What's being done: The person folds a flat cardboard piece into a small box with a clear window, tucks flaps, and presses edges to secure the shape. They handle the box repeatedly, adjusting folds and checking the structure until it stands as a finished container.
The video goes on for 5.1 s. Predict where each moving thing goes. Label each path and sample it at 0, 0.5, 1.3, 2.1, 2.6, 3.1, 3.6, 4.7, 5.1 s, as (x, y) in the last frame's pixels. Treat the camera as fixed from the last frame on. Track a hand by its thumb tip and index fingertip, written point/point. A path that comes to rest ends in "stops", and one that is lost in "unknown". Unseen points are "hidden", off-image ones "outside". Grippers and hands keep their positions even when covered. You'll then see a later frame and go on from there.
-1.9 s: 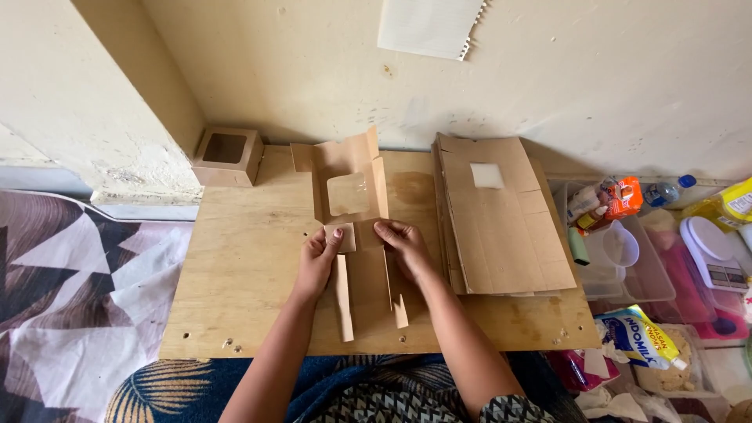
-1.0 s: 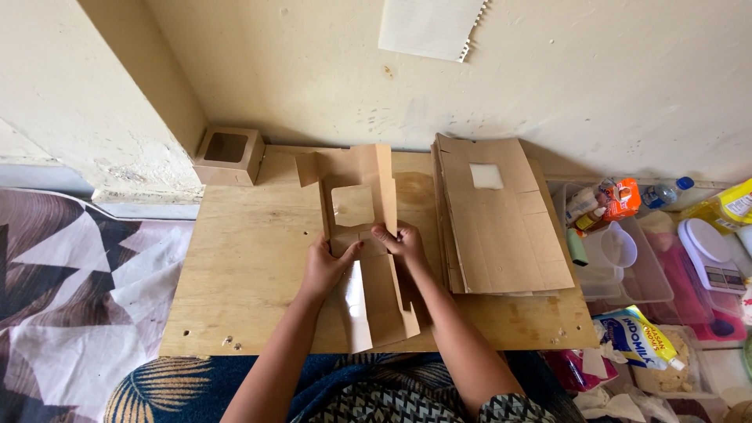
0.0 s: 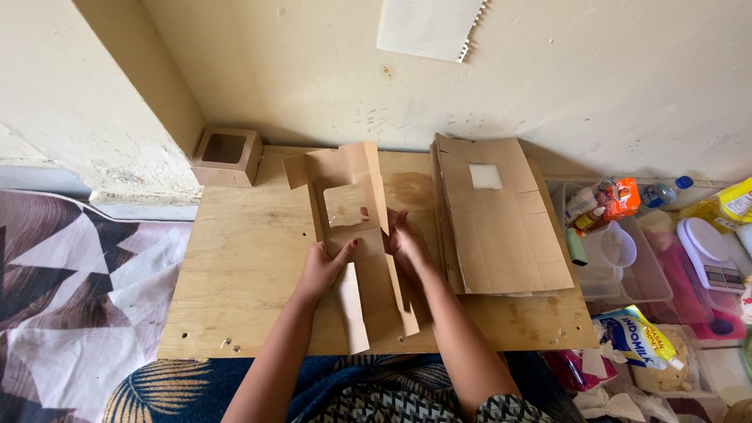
brown cardboard box blank with clear window: (362, 244) (361, 242) (366, 250) (364, 264) (364, 269) (366, 265) (371, 271) (365, 265) (370, 260)
left hand: (352, 246)/(344, 261) (305, 211)/(341, 199) (354, 217)/(344, 216) (364, 227)/(353, 226) (371, 226)/(356, 219) (289, 208)/(323, 184) (328, 201)/(334, 201) (344, 190)/(331, 167) (342, 228)/(342, 205)
right hand: (401, 191)/(366, 192) (374, 207)/(372, 207) (360, 197)/(370, 215) (369, 200)/(375, 222) (378, 203)/(375, 215) (382, 194)/(376, 214) (391, 198)/(384, 202) (377, 186)/(385, 190) (378, 183)/(384, 181)

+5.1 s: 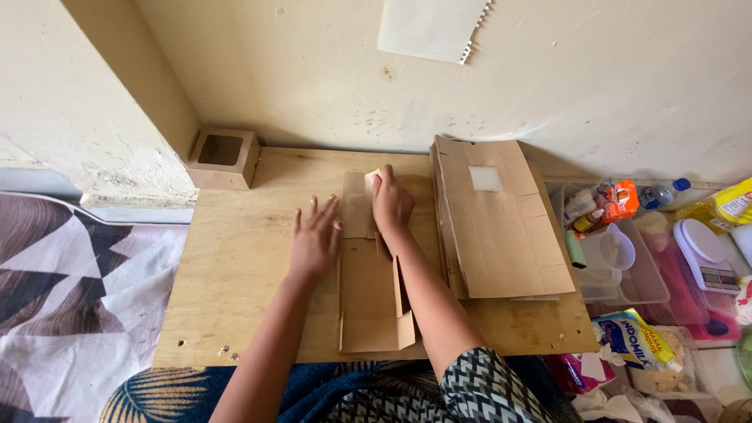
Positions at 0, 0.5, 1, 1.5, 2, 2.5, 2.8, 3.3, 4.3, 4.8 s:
left hand: (340, 224)/(340, 201) (360, 237)/(355, 210) (357, 239)/(358, 209) (354, 242)/(354, 216) (367, 288)/(362, 254) (365, 290)/(362, 254) (365, 292)/(365, 254) (377, 230)/(361, 197) (377, 241)/(374, 215) (374, 243)/(371, 219)
right hand: (375, 179)/(382, 177) (400, 171)/(387, 171) (358, 235)/(370, 212) (358, 239)/(367, 213) (377, 219)/(379, 193) (368, 287)/(374, 255) (350, 300)/(370, 259) (361, 294)/(367, 263) (356, 193)/(366, 174) (325, 165)/(350, 158)

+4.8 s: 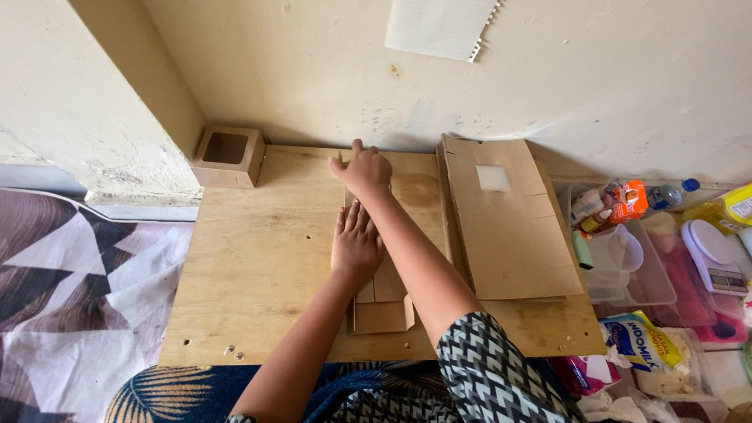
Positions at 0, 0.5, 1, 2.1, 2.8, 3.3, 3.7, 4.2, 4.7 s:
brown cardboard box blank with clear window: (372, 242) (372, 242) (372, 243) (335, 242) (334, 233) (325, 234) (324, 214) (340, 207) (338, 216)
left hand: (380, 237)/(377, 213) (379, 232)/(379, 210) (375, 225)/(368, 199) (356, 222)/(348, 207) (383, 244)/(393, 234) (424, 225)/(389, 210) (387, 221)/(383, 198) (387, 227)/(385, 206) (373, 236)/(379, 233)
right hand: (331, 159)/(357, 151) (360, 172)/(370, 156) (385, 262)/(404, 240) (439, 212)/(446, 192) (398, 237)/(419, 217) (400, 244)/(406, 232) (385, 251)/(397, 223) (400, 238)/(406, 237) (395, 241)/(401, 236)

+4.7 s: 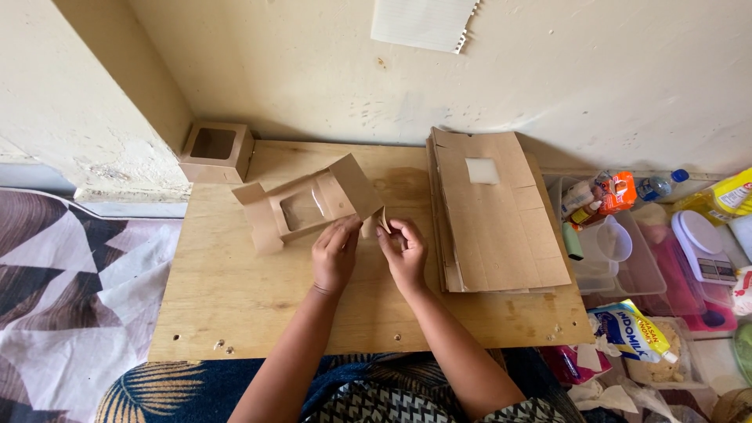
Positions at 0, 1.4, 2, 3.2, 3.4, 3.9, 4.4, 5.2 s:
brown cardboard box blank with clear window: (321, 204) (323, 213) (323, 217) stops

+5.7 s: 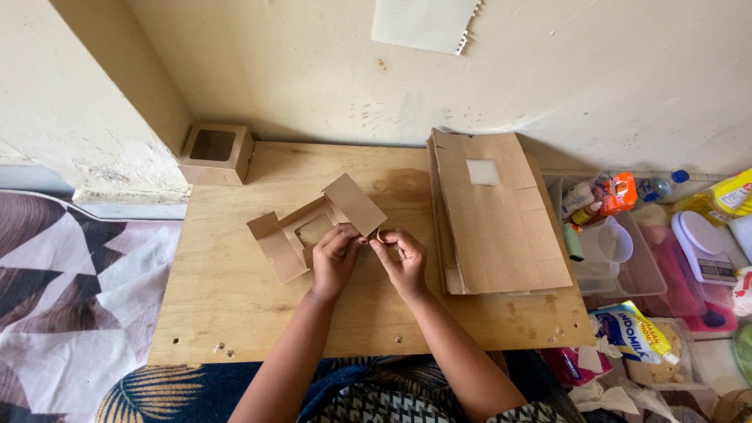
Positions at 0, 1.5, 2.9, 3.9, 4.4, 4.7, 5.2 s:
brown cardboard box blank with clear window: (323, 224) (326, 230) (330, 218) (346, 187) (312, 194) stops
left hand: (365, 236)/(362, 237) (367, 238)/(355, 229) (372, 240)/(367, 238) (366, 243)/(376, 215) (362, 206)/(360, 222) (356, 206)/(356, 222) (344, 195)/(345, 206)
right hand: (373, 240)/(378, 241) (366, 244)/(373, 245) (404, 218)/(396, 200) (393, 232)/(410, 207) (385, 239)/(397, 200) (378, 237)/(376, 220) (388, 237)/(374, 236)

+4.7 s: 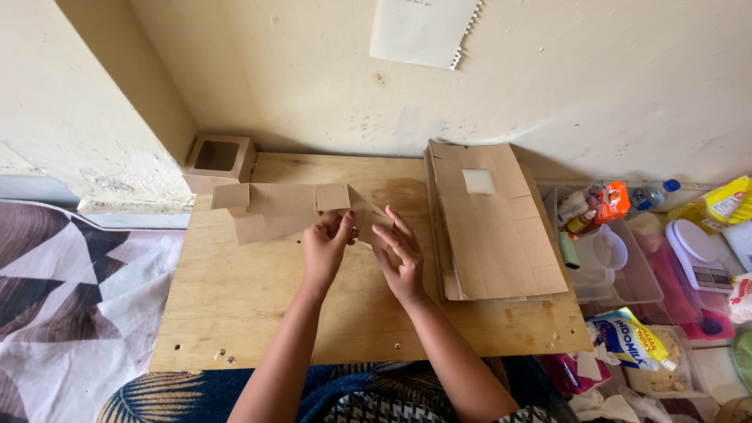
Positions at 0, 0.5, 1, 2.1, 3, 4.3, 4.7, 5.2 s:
brown cardboard box blank with clear window: (313, 208) (313, 204) (314, 193) (319, 223) (318, 233) (320, 226) stops
left hand: (355, 213)/(355, 228) (344, 203)/(344, 213) (346, 204)/(349, 211) (367, 235)/(375, 240) (368, 246)/(377, 247) (366, 242)/(369, 238) (377, 248)/(372, 237) (377, 249)/(371, 237)
right hand: (376, 244)/(374, 227) (386, 243)/(372, 242) (384, 242)/(377, 233) (370, 251)/(384, 225) (374, 251)/(384, 228) (387, 246)/(384, 241) stops

